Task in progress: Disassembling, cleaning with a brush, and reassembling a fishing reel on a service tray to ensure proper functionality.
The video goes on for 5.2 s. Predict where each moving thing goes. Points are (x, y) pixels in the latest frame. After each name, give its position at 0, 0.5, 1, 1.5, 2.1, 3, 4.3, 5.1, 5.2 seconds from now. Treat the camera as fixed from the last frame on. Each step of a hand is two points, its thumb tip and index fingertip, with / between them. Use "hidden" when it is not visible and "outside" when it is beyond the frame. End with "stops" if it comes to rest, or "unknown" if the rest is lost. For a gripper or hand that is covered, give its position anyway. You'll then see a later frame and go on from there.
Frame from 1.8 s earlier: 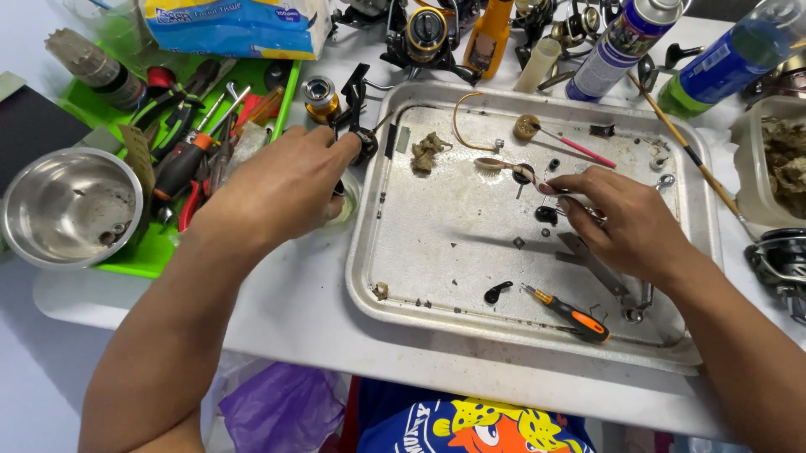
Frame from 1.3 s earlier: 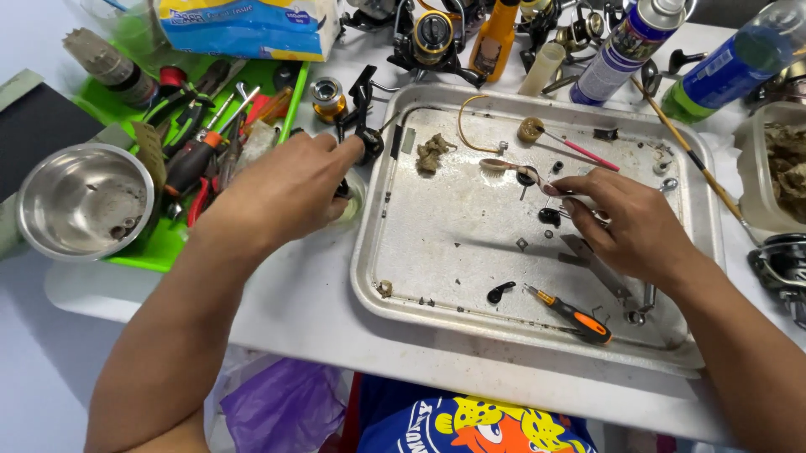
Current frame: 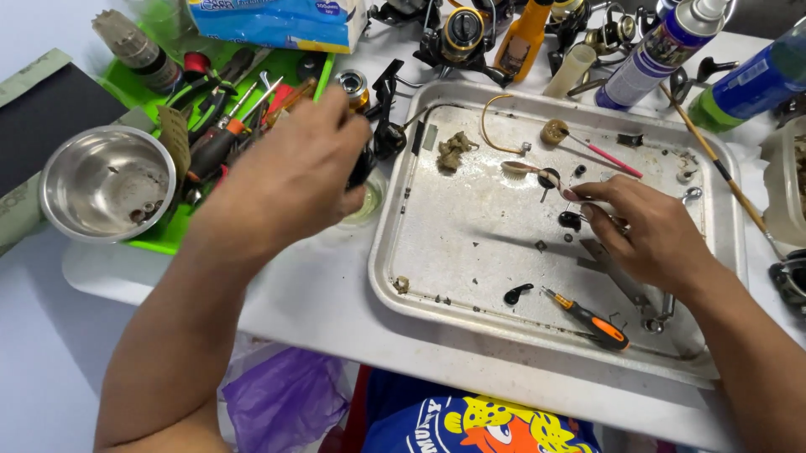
black reel rotor: (360, 164) (354, 181) (415, 101) (374, 92) (406, 121) (360, 96) (375, 107) stops
worn toothbrush: (574, 195) (574, 193) (558, 214) (518, 221) (514, 215) stops
large crumpled dirty tissue: hidden hidden (697, 247) (697, 247) (697, 247) (697, 241) (516, 183) (480, 162) (476, 180)
left hand: (371, 196)/(356, 148) (354, 200)/(342, 173) (412, 103)/(394, 63) (384, 118)/(350, 58) (424, 153)/(396, 91) (378, 122)/(342, 64) (395, 135)/(363, 75) stops
right hand: (584, 214)/(572, 195) (585, 211)/(574, 194) (563, 232)/(561, 215) (519, 238)/(523, 220) (666, 183)/(671, 165) (683, 264)/(683, 234) (543, 177)/(512, 157) (479, 176)/(481, 175) (479, 201)/(489, 200)

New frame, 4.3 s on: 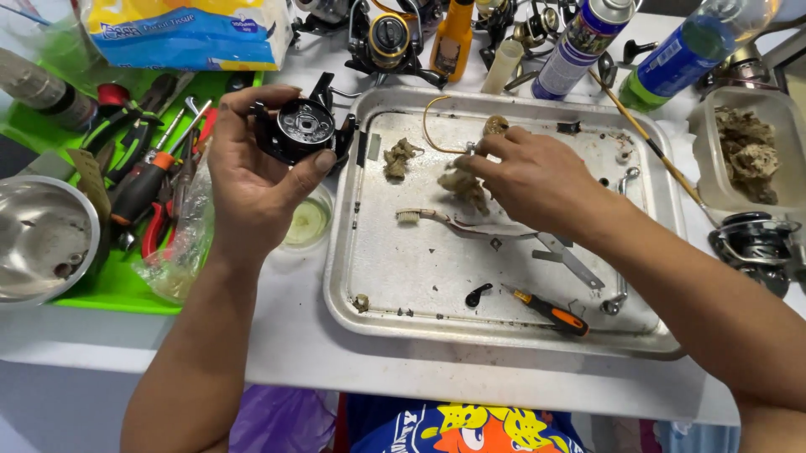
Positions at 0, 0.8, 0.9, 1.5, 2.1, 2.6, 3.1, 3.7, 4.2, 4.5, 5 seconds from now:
black reel rotor: (302, 130) (304, 129) (305, 129) (302, 128) (300, 128) (309, 130) (316, 137) (316, 137) (318, 136) (321, 139) (357, 153)
worn toothbrush: (463, 228) (463, 228) (463, 228) (463, 213) (670, 206) (644, 235) stops
large crumpled dirty tissue: (463, 187) (425, 171) (423, 190) (445, 193) (445, 193) (445, 193) (431, 178) (399, 245) (368, 258) (390, 206) (390, 266)
left hand: (327, 156)/(285, 97) (329, 157)/(287, 97) (328, 156)/(287, 99) (324, 155)/(281, 96) (323, 155)/(279, 95) (334, 158)/(293, 101) (336, 164)/(298, 106) (338, 163)/(299, 107) (337, 163)/(302, 106) (341, 166)/(305, 109) (375, 178)/(348, 126)
right hand: (493, 175)/(461, 158) (431, 181)/(434, 179) (434, 205)/(445, 203) (467, 223)/(466, 215) (653, 221)/(677, 189) (616, 205)/(638, 190) (438, 186)/(437, 179) (408, 246)/(399, 239) (384, 270)/(367, 254) (398, 212)/(382, 198) (398, 278)/(378, 267)

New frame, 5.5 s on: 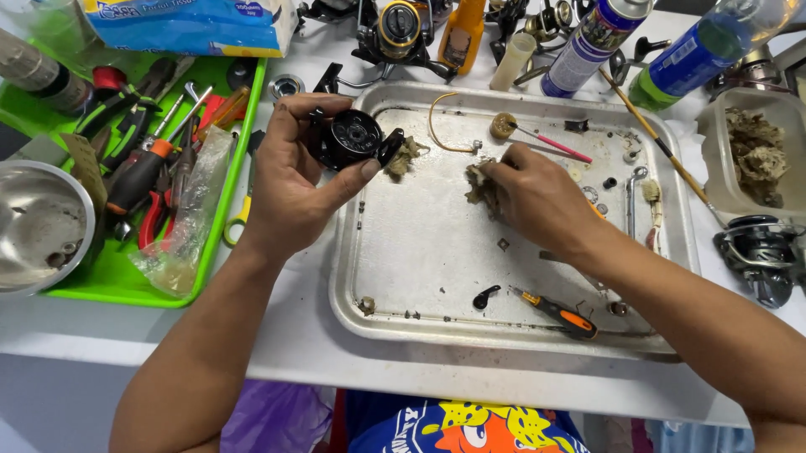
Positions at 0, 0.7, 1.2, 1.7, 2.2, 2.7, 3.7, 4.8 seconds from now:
black reel rotor: (353, 138) (346, 135) (347, 135) (347, 136) (350, 137) (349, 138) (343, 136) (380, 150)
large crumpled dirty tissue: (482, 186) (421, 259) (440, 264) (440, 264) (440, 264) (440, 264) (424, 246) (418, 142)
small round black cap: (505, 172) (505, 172) (515, 172) (515, 164) (488, 204) (520, 158) (558, 157) (558, 157)
curved gold bail wire: (431, 122) (431, 122) (431, 122) (431, 122) (431, 122) (431, 122) (431, 122) (444, 104)
left hand: (371, 164)/(340, 107) (366, 160)/(335, 102) (366, 163)/(335, 106) (366, 164)/(336, 107) (369, 163)/(338, 108) (367, 163)/(337, 108) (363, 163)/(333, 104) (398, 170)/(370, 125)
right hand: (492, 186)/(480, 171) (433, 273)/(419, 259) (513, 186)/(518, 166) (519, 173)/(512, 159) (504, 204)/(480, 201) (539, 163)/(518, 153) (446, 254)/(435, 244) (431, 151)/(426, 145)

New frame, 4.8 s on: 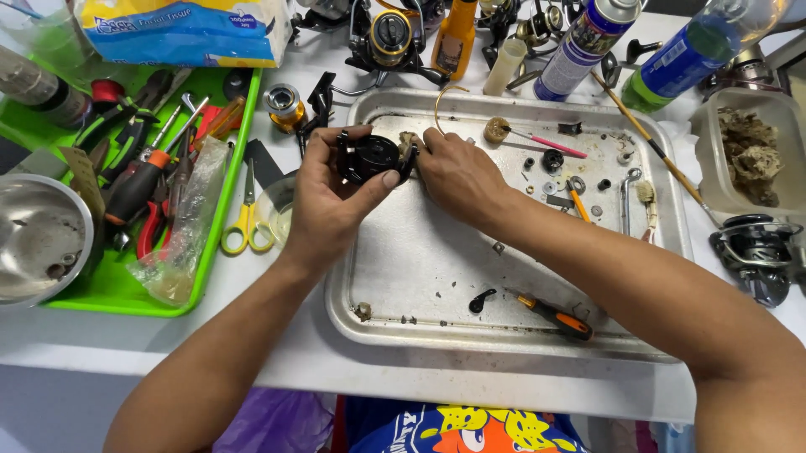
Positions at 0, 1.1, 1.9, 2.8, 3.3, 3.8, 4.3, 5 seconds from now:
black reel rotor: (375, 157) (387, 168) (389, 169) (388, 169) (389, 170) (390, 169) (389, 167) (375, 159)
large crumpled dirty tissue: (413, 148) (454, 217) (483, 242) (478, 212) (455, 255) (449, 252) (433, 279) (434, 207)
left hand: (394, 177)/(365, 133) (407, 185)/(377, 147) (408, 187)/(380, 149) (407, 187)/(378, 148) (408, 187)/(380, 148) (412, 186)/(382, 146) (410, 184)/(380, 145) (395, 174)/(365, 134)
right hand: (428, 156)/(423, 150) (465, 213)/(461, 215) (505, 244)/(492, 238) (497, 212)/(485, 205) (477, 250)/(449, 246) (461, 248)/(441, 241) (453, 278)/(425, 270) (453, 209)/(442, 198)

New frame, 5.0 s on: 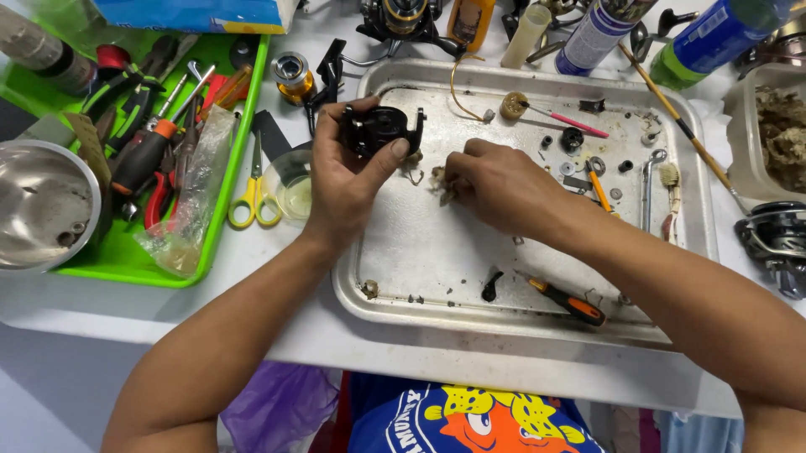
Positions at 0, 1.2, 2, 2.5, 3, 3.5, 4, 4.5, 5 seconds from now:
large crumpled dirty tissue: (443, 184) (433, 174) (476, 253) (487, 210) (505, 214) (513, 256) (523, 230) (467, 166) hidden
right hand: (463, 188)/(451, 176) (444, 183)/(443, 183) (499, 259)/(490, 266) (507, 210)/(497, 212) (532, 210)/(506, 209) (533, 253)/(511, 256) (545, 235)/(528, 228) (488, 179)/(477, 158) (411, 121)/(411, 122)

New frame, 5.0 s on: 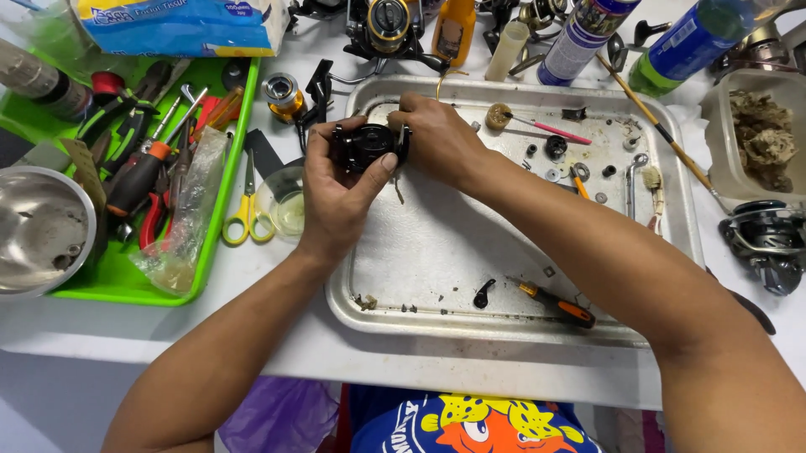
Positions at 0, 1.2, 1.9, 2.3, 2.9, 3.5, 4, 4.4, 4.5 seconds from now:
black reel rotor: (370, 146) (367, 143) (364, 142) (361, 140) (347, 135) (350, 135) stops
large crumpled dirty tissue: hidden hidden (387, 240) (440, 178) (379, 178) (444, 199) (394, 227) (387, 272) (408, 265)
left hand: (390, 158)/(359, 123) (387, 156)/(354, 121) (385, 153)/(351, 121) (383, 152)/(349, 120) (369, 148)/(330, 118) (373, 148)/(334, 117) stops
right hand: (400, 135)/(400, 136) (391, 199)/(389, 202) (402, 239)/(399, 245) (455, 173)/(454, 175) (389, 165)/(385, 166) (458, 199)/(459, 198) (408, 228)/(401, 232) (403, 266)/(393, 271) (423, 261)/(416, 260)

